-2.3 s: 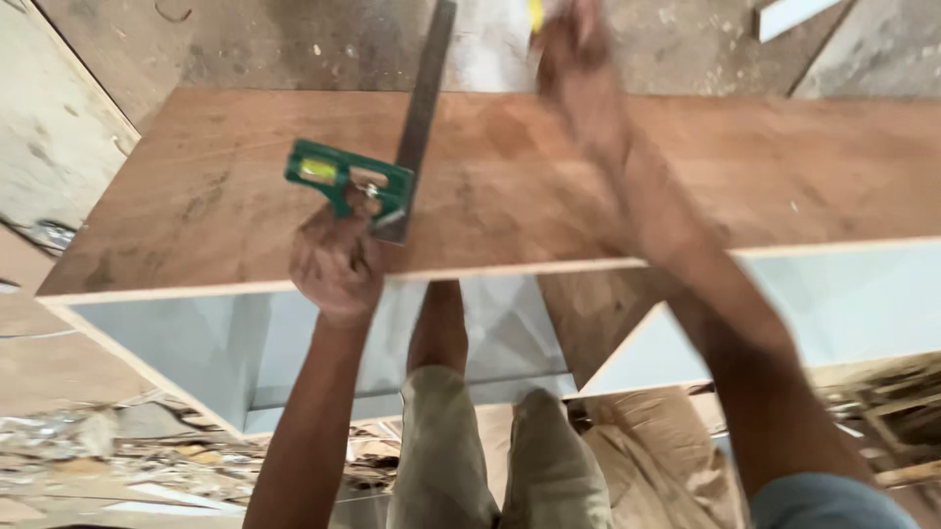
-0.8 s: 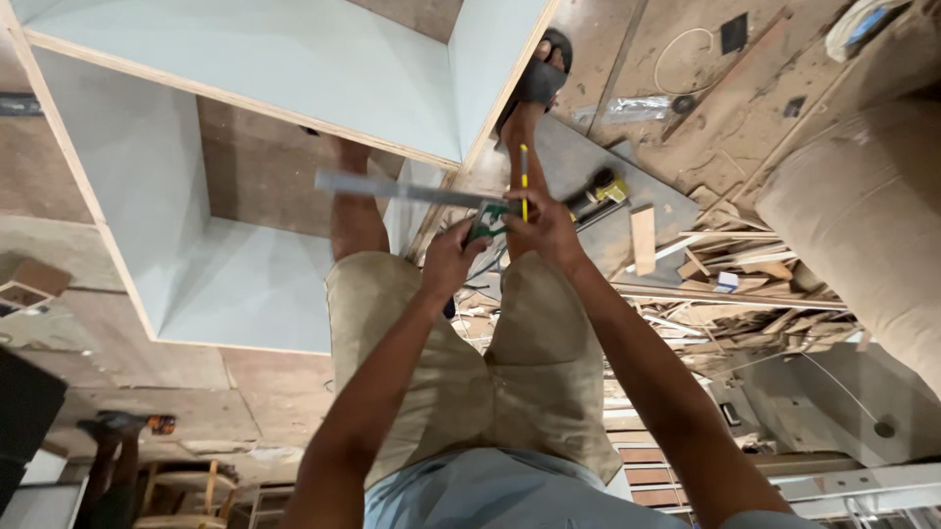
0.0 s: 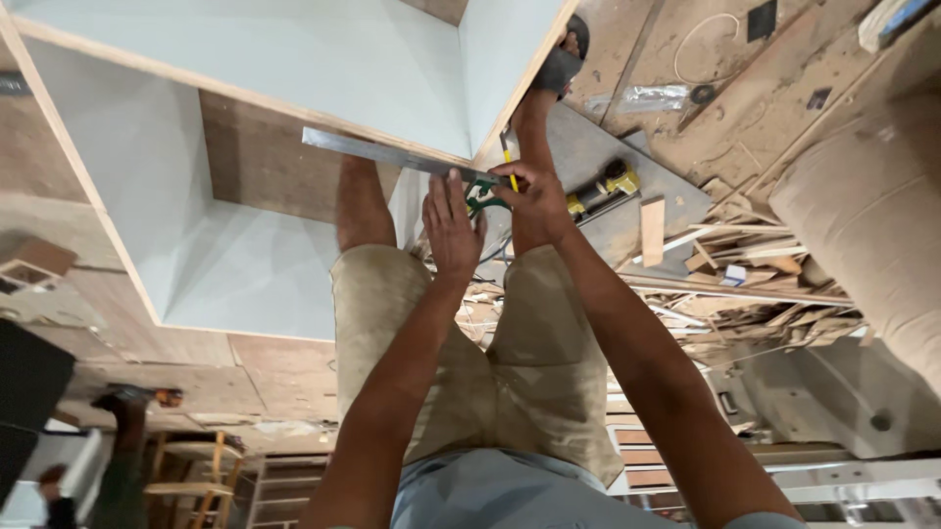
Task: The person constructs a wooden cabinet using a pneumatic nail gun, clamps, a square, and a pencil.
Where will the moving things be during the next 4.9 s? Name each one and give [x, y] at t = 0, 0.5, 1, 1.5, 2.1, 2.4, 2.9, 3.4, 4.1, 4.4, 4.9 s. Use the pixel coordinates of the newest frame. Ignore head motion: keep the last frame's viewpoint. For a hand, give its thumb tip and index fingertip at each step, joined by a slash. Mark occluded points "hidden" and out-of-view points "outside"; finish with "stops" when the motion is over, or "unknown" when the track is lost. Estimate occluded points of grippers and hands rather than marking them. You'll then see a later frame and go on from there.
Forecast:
green combination square with steel blade: [429, 165] [421, 159] [423, 154] [418, 151] [411, 143] [425, 152] [431, 175] [529, 294] [465, 174] [458, 162] [452, 154]
yellow and grey pencil: [510, 165] [520, 150] [517, 193] [478, 170] [468, 157] [486, 170] [513, 190] [610, 350] [630, 275] [624, 268] [609, 262]
left hand: [486, 213]/[449, 172] [483, 211]/[454, 171] [483, 211]/[454, 168] [481, 212]/[452, 167] [481, 210]/[454, 166] [480, 209]/[452, 163] [493, 236]/[459, 201] [542, 311]/[547, 254] [472, 186]/[443, 146] [467, 180]/[437, 144] [461, 174]/[433, 140]
right hand: [496, 190]/[494, 173] [503, 193]/[504, 160] [522, 201]/[520, 188] [493, 189]/[482, 163] [499, 185]/[478, 154] [541, 184]/[529, 164] [494, 233]/[505, 226] [580, 348]/[627, 315] [610, 275]/[622, 242] [622, 260]/[605, 239] [605, 255]/[589, 236]

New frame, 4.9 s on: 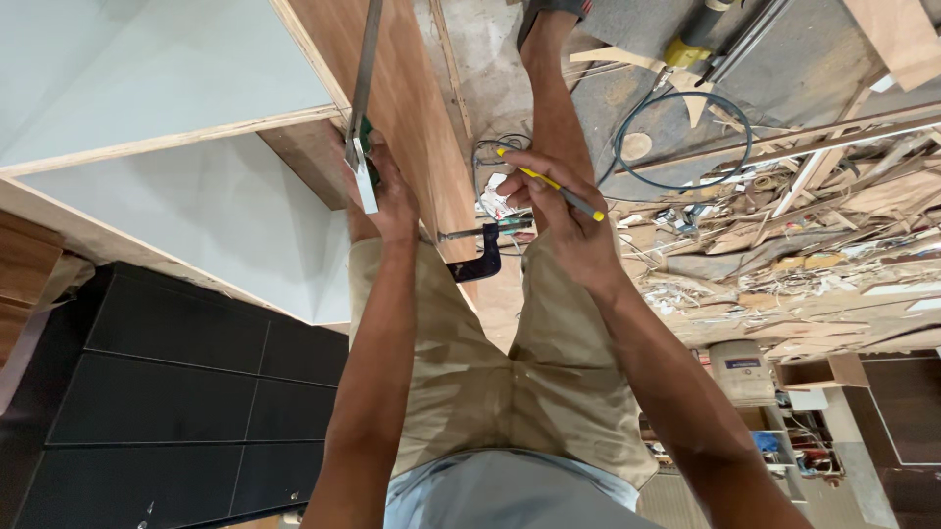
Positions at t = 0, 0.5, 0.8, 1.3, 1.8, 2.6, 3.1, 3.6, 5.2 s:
green combination square with steel blade: [357, 126] [366, 119] [368, 116] [377, 111] [382, 112] [384, 99] [386, 105] [392, 134] hidden
yellow and grey pencil: [551, 184] [543, 176] [540, 169] [534, 158] [486, 44] outside [434, 21] [440, 129] [158, 132]
left hand: [378, 143]/[331, 124] [384, 140]/[338, 119] [385, 137]/[337, 116] [393, 132]/[345, 115] [397, 129]/[351, 111] [394, 112]/[354, 100] [398, 125]/[357, 107] [408, 152]/[355, 131] outside
right hand: [535, 179]/[511, 159] [528, 172]/[503, 153] [524, 167]/[501, 148] [516, 154]/[493, 136] [473, 33]/[458, 32] outside [417, 6]/[406, 16] [415, 160]/[414, 108] [149, 121]/[161, 129]

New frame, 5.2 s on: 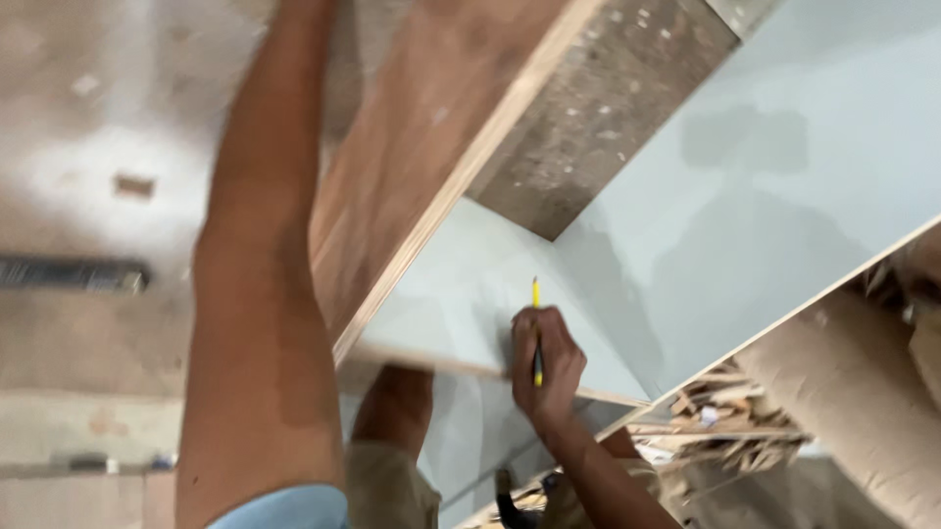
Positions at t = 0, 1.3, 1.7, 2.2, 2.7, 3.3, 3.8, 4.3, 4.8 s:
yellow and grey pencil: [537, 332] outside outside [588, 345] [562, 343] [557, 313] [566, 311] stops
long white-faced plywood straightedge: hidden outside outside [610, 442] [561, 428] [563, 391] [575, 387] [566, 383] [568, 381]
right hand: [533, 319]/[523, 324] outside outside [564, 365]/[596, 342] [542, 368]/[571, 341] [538, 336]/[569, 304] [549, 332]/[576, 296] stops

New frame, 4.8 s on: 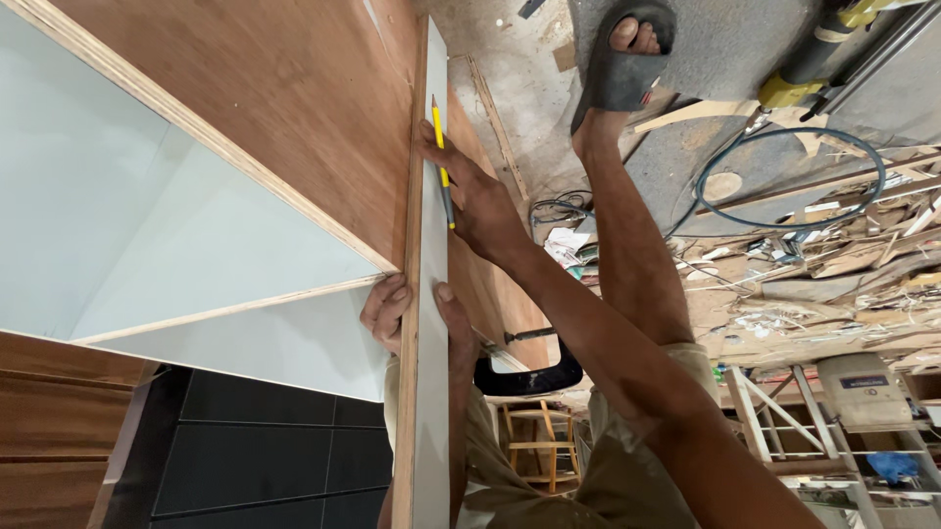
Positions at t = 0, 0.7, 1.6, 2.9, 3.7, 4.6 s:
yellow and grey pencil: [443, 163] [447, 165] [446, 164] [445, 160] [491, 30] [435, 26]
left hand: [442, 282]/[416, 290] [442, 284]/[418, 288] [439, 282]/[413, 289] [438, 279]/[404, 288] [441, 274]/[421, 281] [446, 272]/[437, 275]
right hand: [439, 203]/[423, 146] [429, 199]/[429, 143] [433, 197]/[429, 141] [426, 201]/[428, 139] [484, 21]/[470, 21] [439, 5]/[440, 19]

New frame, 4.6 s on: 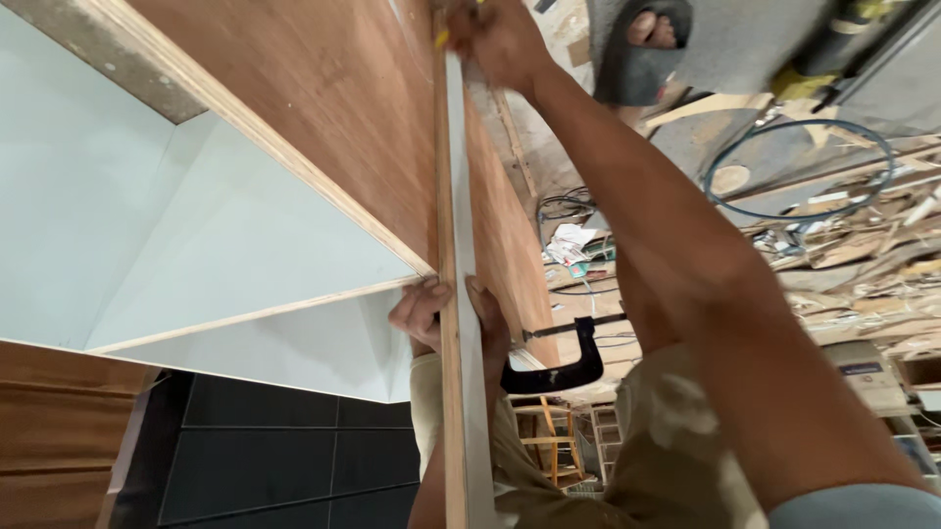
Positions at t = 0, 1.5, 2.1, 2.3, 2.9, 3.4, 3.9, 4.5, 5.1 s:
yellow and grey pencil: [453, 29] outside [576, 300] [581, 309] [600, 339] [604, 261] [639, 355] [534, 322] [698, 210]
long white-faced plywood straightedge: [462, 282] outside [439, 322] stops
dark blue C-clamp: [559, 373] [559, 373] [559, 373] [559, 373] [527, 372] [531, 368] [533, 352] [531, 383] [628, 306]
left hand: [473, 283]/[466, 287] [361, 343]/[375, 332] [448, 294]/[462, 282] [475, 289]/[482, 280] [458, 300]/[464, 299] [467, 304]/[480, 307] [475, 310]/[489, 316] [478, 321]/[486, 329] [449, 338]/[443, 320]
right hand: [458, 8]/[458, 21] [816, 46]/outside [568, 303]/[577, 299] [568, 299]/[583, 306] [576, 323]/[595, 329] [580, 283]/[596, 271] [613, 380]/[611, 374] [524, 348]/[541, 322] [670, 262]/[687, 244]

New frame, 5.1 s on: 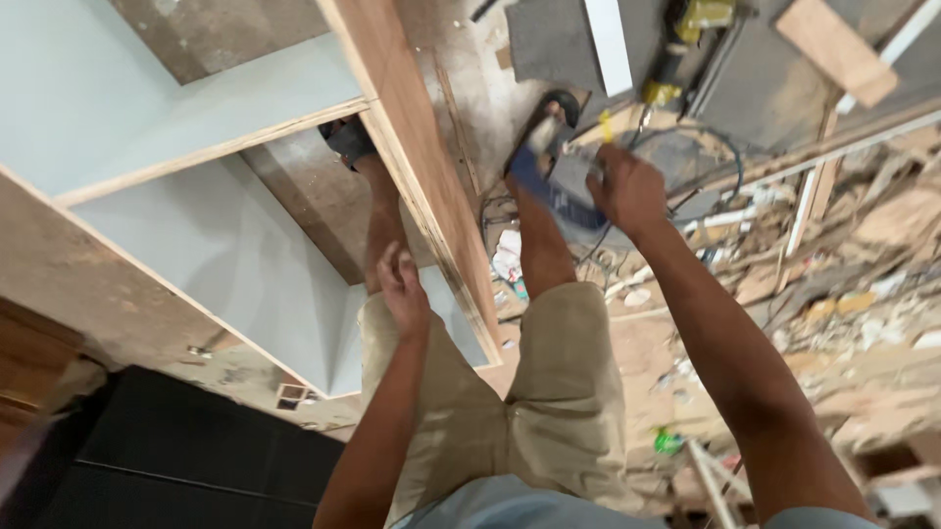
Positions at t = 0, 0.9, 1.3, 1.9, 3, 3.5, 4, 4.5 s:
yellow and grey pencil: [606, 132] outside outside outside outside outside outside hidden
dark blue C-clamp: [556, 194] [465, 0] outside hidden hidden outside outside hidden
narrow grey-faced plywood spacer strip: [422, 228] [473, 198] [492, 179] [504, 179] [535, 197] [493, 186] [506, 175] [500, 201]
left hand: [403, 258]/[398, 248] [482, 234]/[468, 208] [501, 229]/[484, 198] [511, 229]/[493, 199] [527, 261]/[521, 232] [500, 190]/[490, 161] [498, 170]/[498, 150] [504, 214]/[495, 220]
right hand: [590, 181]/[601, 165] outside outside outside outside [559, 2]/[564, 8] [538, 5]/outside [546, 0]/[565, 2]

